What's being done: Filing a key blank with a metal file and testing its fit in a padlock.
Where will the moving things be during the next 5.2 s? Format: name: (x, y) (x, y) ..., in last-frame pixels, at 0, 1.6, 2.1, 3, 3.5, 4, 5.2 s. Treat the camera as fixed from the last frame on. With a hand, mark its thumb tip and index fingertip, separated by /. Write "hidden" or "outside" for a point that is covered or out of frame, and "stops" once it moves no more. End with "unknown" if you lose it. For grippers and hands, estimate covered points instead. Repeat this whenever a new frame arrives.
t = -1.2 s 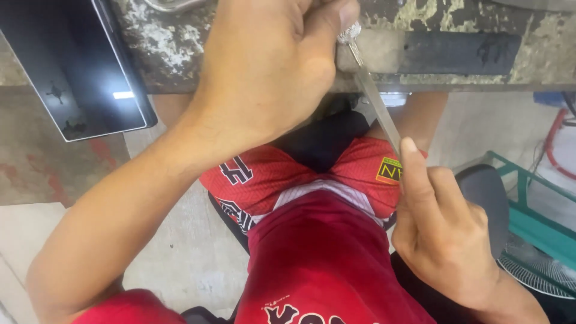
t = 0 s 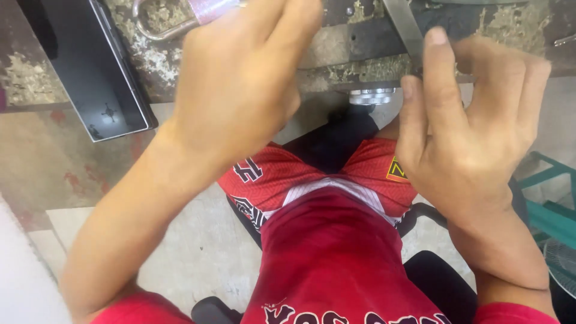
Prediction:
silver key blank: hidden hidden (312, 72) (286, 87) (288, 86) (290, 91) (279, 104)
silver padlock: (196, 13) hidden (257, 59) (275, 79) (281, 78) (281, 83) (275, 94)
left hand: (272, 61)/(305, 16) (276, 46)/(223, 6) (273, 71)/(203, 37) (295, 53)/(255, 49) (286, 42)/(273, 42) (289, 48)/(267, 44) (295, 54)/(265, 60)

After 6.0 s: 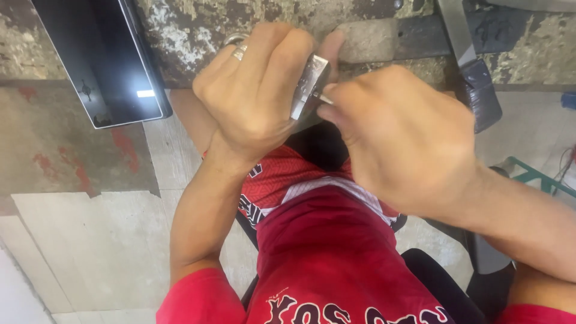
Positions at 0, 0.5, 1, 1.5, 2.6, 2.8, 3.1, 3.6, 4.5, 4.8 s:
silver key blank: (325, 98) (328, 95) (328, 88) (325, 99) (324, 89) (324, 95) (311, 90) (320, 87) (310, 107) (366, 97)
silver padlock: (308, 86) (309, 85) (309, 83) (314, 88) (293, 77) (295, 77) (297, 77) (298, 75) (294, 95) (297, 86)
left hand: (338, 33)/(304, 47) (336, 30)/(306, 45) (343, 35)/(302, 45) (345, 33)/(309, 56) (331, 15)/(297, 42) (330, 14)/(294, 48) (328, 21)/(290, 39) (326, 15)/(290, 44) (327, 44)/(286, 54) (331, 43)/(301, 42)
right hand: (333, 105)/(336, 92) (332, 100)/(356, 112) (332, 98)/(332, 118) (341, 91)/(342, 95) (375, 88)/(349, 94) (376, 94)/(347, 100) (343, 94)/(327, 95) (346, 75)/(349, 83) (323, 89)/(325, 131) (317, 111)/(324, 120)

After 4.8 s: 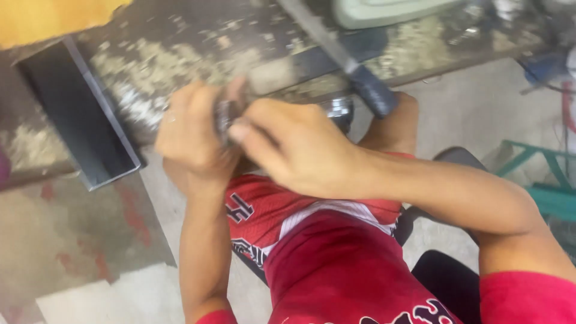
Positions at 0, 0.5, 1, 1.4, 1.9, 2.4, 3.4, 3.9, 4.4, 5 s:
silver key blank: (283, 114) (344, 83) (410, 50) (432, 44) stops
silver padlock: (225, 119) (221, 117) (225, 112) (226, 110) (225, 110) (221, 119) (215, 126) (262, 150) (320, 164) (351, 165)
key with black head: (470, 33) (470, 33) (470, 33) (470, 33) (494, 58) (244, 129) (240, 132) (305, 149) (354, 162) (379, 163)
left hand: (239, 85)/(218, 89) (240, 71)/(224, 93) (238, 65)/(220, 86) (233, 65)/(222, 83) (232, 71)/(224, 93) (233, 82)/(216, 100) (221, 95)/(200, 93) (276, 167)/(258, 138) (276, 151)/(282, 151) (308, 159)/(311, 152)
right hand: (240, 131)/(254, 138) (252, 124)/(258, 119) (438, 52)/(437, 55) (455, 50)/(489, 12) (510, 61)/(506, 55) (268, 145)/(262, 135) (241, 151)/(245, 121) (271, 167)/(260, 125) (333, 181)/(328, 150) (360, 177)/(362, 149)

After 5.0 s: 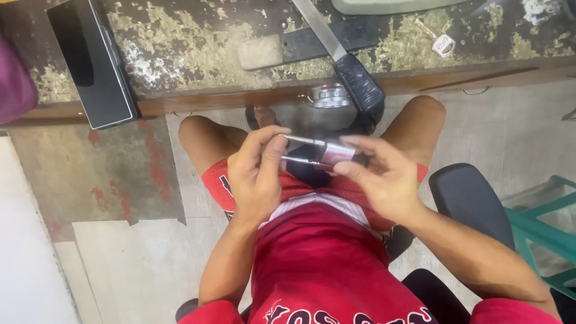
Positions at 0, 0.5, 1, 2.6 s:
silver padlock: (326, 155) (333, 152) (312, 154) (201, 16)
key with black head: (360, 160) (364, 158) (340, 154) (396, 43)
left hand: (279, 138)/(286, 133) (297, 132)/(305, 132) (309, 144)/(299, 140) outside/(151, 7)
right hand: (337, 170)/(346, 142) (346, 165)/(351, 137) (341, 167)/(333, 143) (437, 29)/(439, 16)

